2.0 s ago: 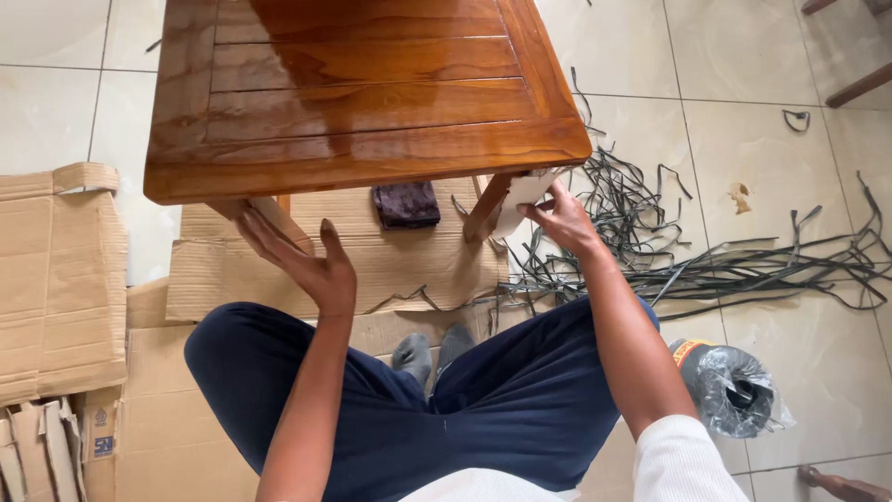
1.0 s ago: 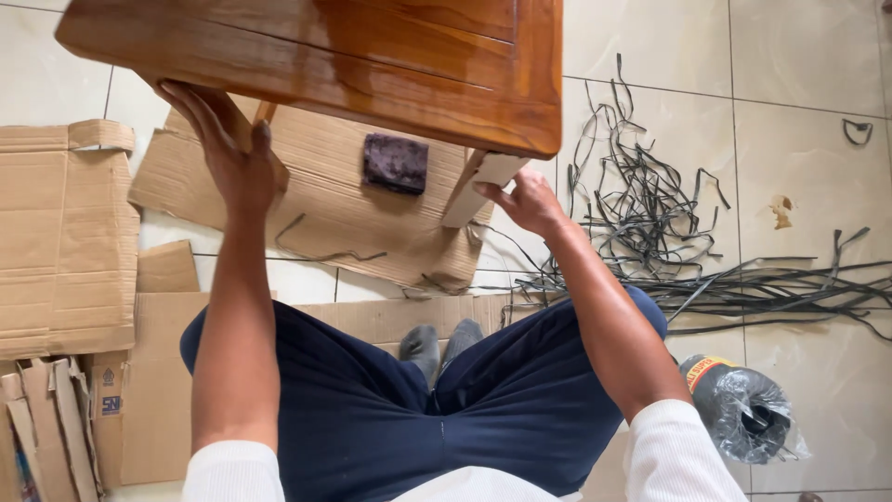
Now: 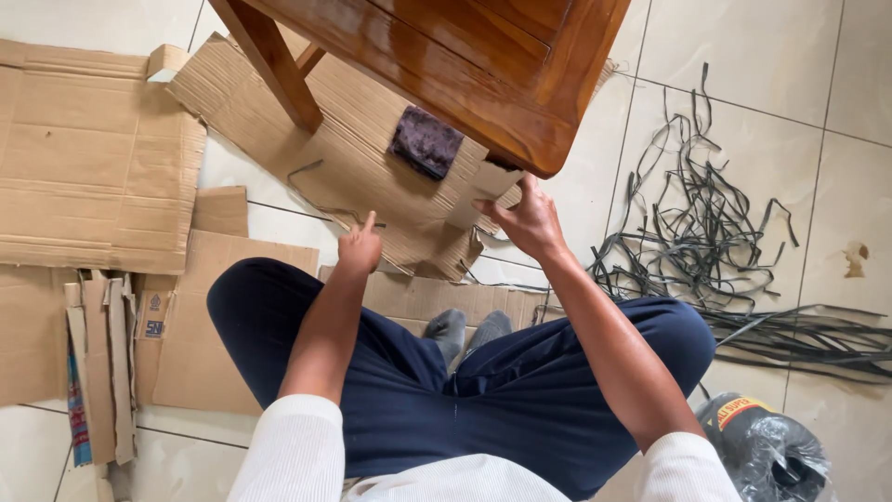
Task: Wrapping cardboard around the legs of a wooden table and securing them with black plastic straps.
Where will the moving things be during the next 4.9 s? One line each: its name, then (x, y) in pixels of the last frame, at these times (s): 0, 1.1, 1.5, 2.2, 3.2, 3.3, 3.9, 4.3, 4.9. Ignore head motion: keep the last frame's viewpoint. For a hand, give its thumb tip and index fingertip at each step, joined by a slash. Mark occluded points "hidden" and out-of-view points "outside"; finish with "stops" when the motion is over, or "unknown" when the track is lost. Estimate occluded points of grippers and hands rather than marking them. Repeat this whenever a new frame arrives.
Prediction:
folded cardboard strip: (481, 195) (481, 196) (481, 196) (481, 196) (481, 196) (481, 196) (499, 181) (493, 185) (487, 195)
black plastic strap: (321, 212) (321, 212) (328, 219) (337, 221) (565, 184) (583, 166) hidden hidden hidden
left hand: (368, 251)/(371, 246) (368, 260)/(368, 234) (375, 250)/(377, 238) (385, 242)/(384, 237) (454, 205)/(443, 188) (472, 208)/(448, 174) (503, 195)/(480, 142) (490, 194)/(488, 142) (470, 146)/(475, 146)
right hand: (477, 201)/(499, 180) (496, 252)/(519, 222) (485, 262)/(505, 230) (481, 264)/(498, 236) (573, 192)/(566, 201) (594, 179)/(582, 183) (517, 187)/(524, 160) (487, 185)/(499, 160) (488, 179)/(499, 155)

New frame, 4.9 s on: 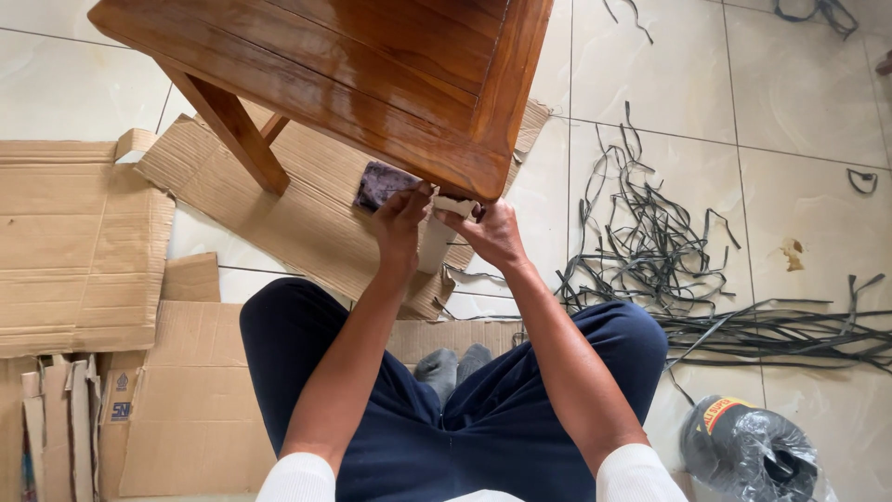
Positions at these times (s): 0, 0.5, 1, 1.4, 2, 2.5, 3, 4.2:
left hand: (424, 190)/(429, 190) (445, 217)/(443, 210) (444, 229)/(443, 217) (458, 238)/(453, 226) (457, 241)/(460, 231) (453, 249)/(456, 235) (456, 247)/(445, 235) (428, 221)/(438, 221)
right hand: (440, 215)/(448, 194) (448, 216)/(466, 195) (474, 224)/(478, 207) (464, 225)/(476, 205) (462, 255)/(462, 252) (468, 229)/(469, 223) (460, 228)/(458, 235) (464, 231)/(466, 225)

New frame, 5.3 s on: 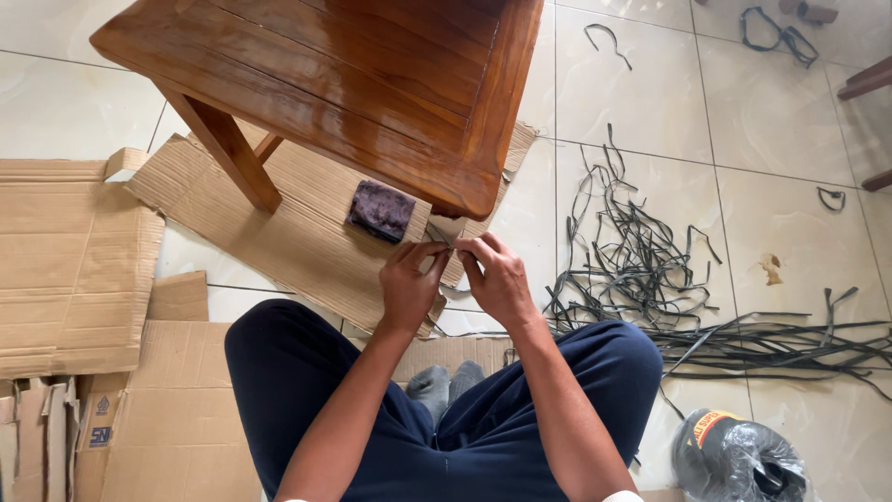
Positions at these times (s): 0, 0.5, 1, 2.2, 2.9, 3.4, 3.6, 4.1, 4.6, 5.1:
right hand: (461, 253)/(457, 243) (472, 225)/(476, 223) (469, 223)/(473, 210) (459, 245)/(461, 237) (463, 249)/(463, 239) (461, 245)/(465, 237) (463, 249)/(463, 235) (463, 250)/(463, 237) (459, 250)/(458, 240) (469, 240)/(474, 235)

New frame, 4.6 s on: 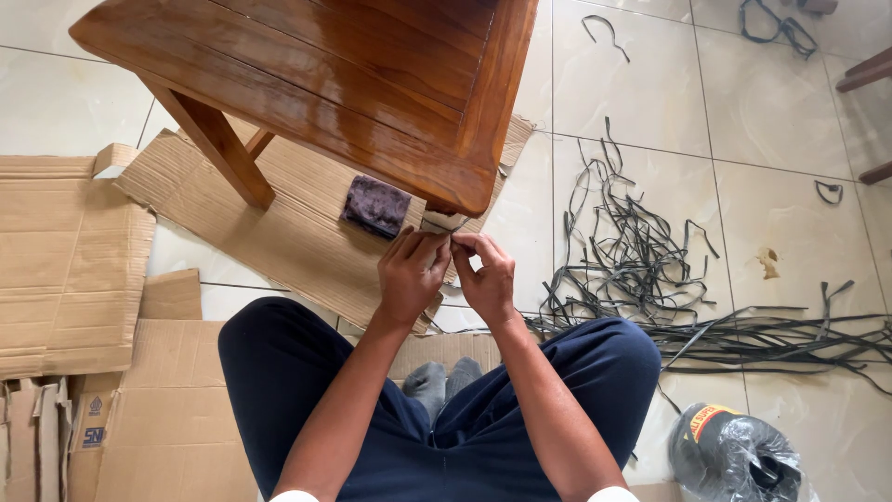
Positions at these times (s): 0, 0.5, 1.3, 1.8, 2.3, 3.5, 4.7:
folded cardboard strip: (440, 227) (440, 227) (437, 234) (435, 233) (428, 241) stops
black plastic strap: hidden hidden hidden (463, 285) (473, 280) (470, 325) (470, 315)
left hand: (445, 240)/(444, 236) (439, 241)/(434, 229) (437, 250)/(413, 217) (437, 249)/(414, 223) (450, 302)/(437, 295) (441, 277)/(452, 286) (460, 293)/(456, 289)
right hand: (457, 247)/(456, 236) (467, 237)/(472, 231) (442, 250)/(455, 223) (445, 253)/(457, 229) (496, 292)/(502, 285) (484, 335)/(481, 338) (488, 340)/(489, 346)

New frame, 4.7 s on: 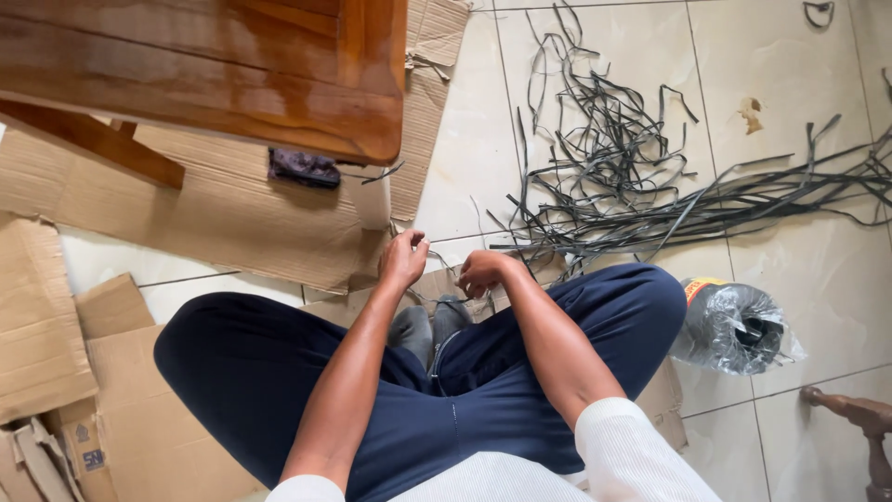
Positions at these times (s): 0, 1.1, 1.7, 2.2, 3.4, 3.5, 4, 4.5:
black plastic strap: (442, 259) (444, 212) (460, 216) (430, 197) (381, 224) (383, 222) (372, 223) (374, 220)
left hand: (425, 240)/(421, 236) (427, 209)/(433, 222) (347, 212)/(356, 221) (343, 173)/(339, 144) (374, 220)/(374, 219) (379, 224)/(379, 225) (394, 238)/(396, 239) (374, 235)/(369, 224)
right hand: (465, 281)/(468, 286) (464, 208)/(462, 219) (475, 151)/(466, 148) (394, 153)/(388, 150) (392, 213)/(391, 217) (391, 213)/(391, 217) (380, 219)/(379, 221) (382, 220)/(381, 221)

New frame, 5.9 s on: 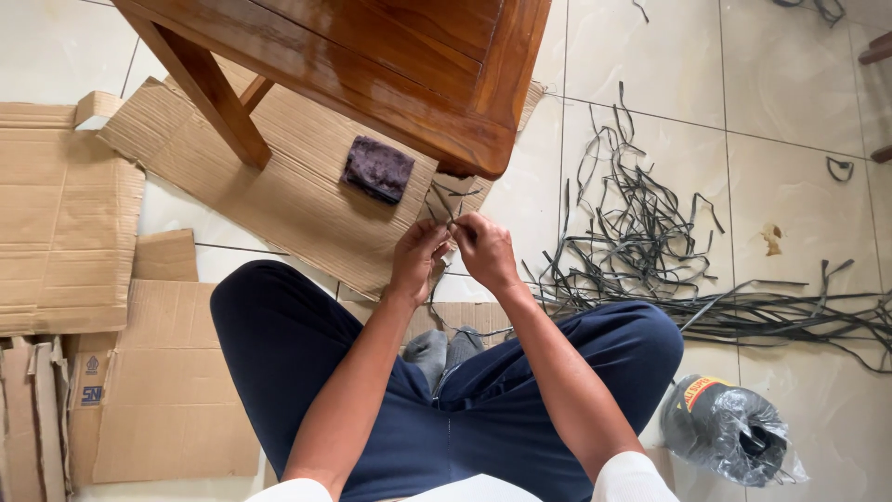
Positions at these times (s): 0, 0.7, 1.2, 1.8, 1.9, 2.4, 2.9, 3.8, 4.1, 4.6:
left hand: (440, 229)/(440, 224) (443, 239)/(438, 233) (442, 241)/(434, 243) (437, 237)/(431, 238) (438, 237)/(432, 236) (445, 237)/(443, 231) stops
right hand: (455, 226)/(455, 222) (460, 236)/(454, 227) (470, 208)/(476, 205) (472, 200)/(479, 196) (474, 202)/(479, 201) (465, 223)/(458, 216) (451, 228)/(449, 219) (462, 228)/(464, 228) (458, 227)/(458, 224) (459, 233)/(454, 223)

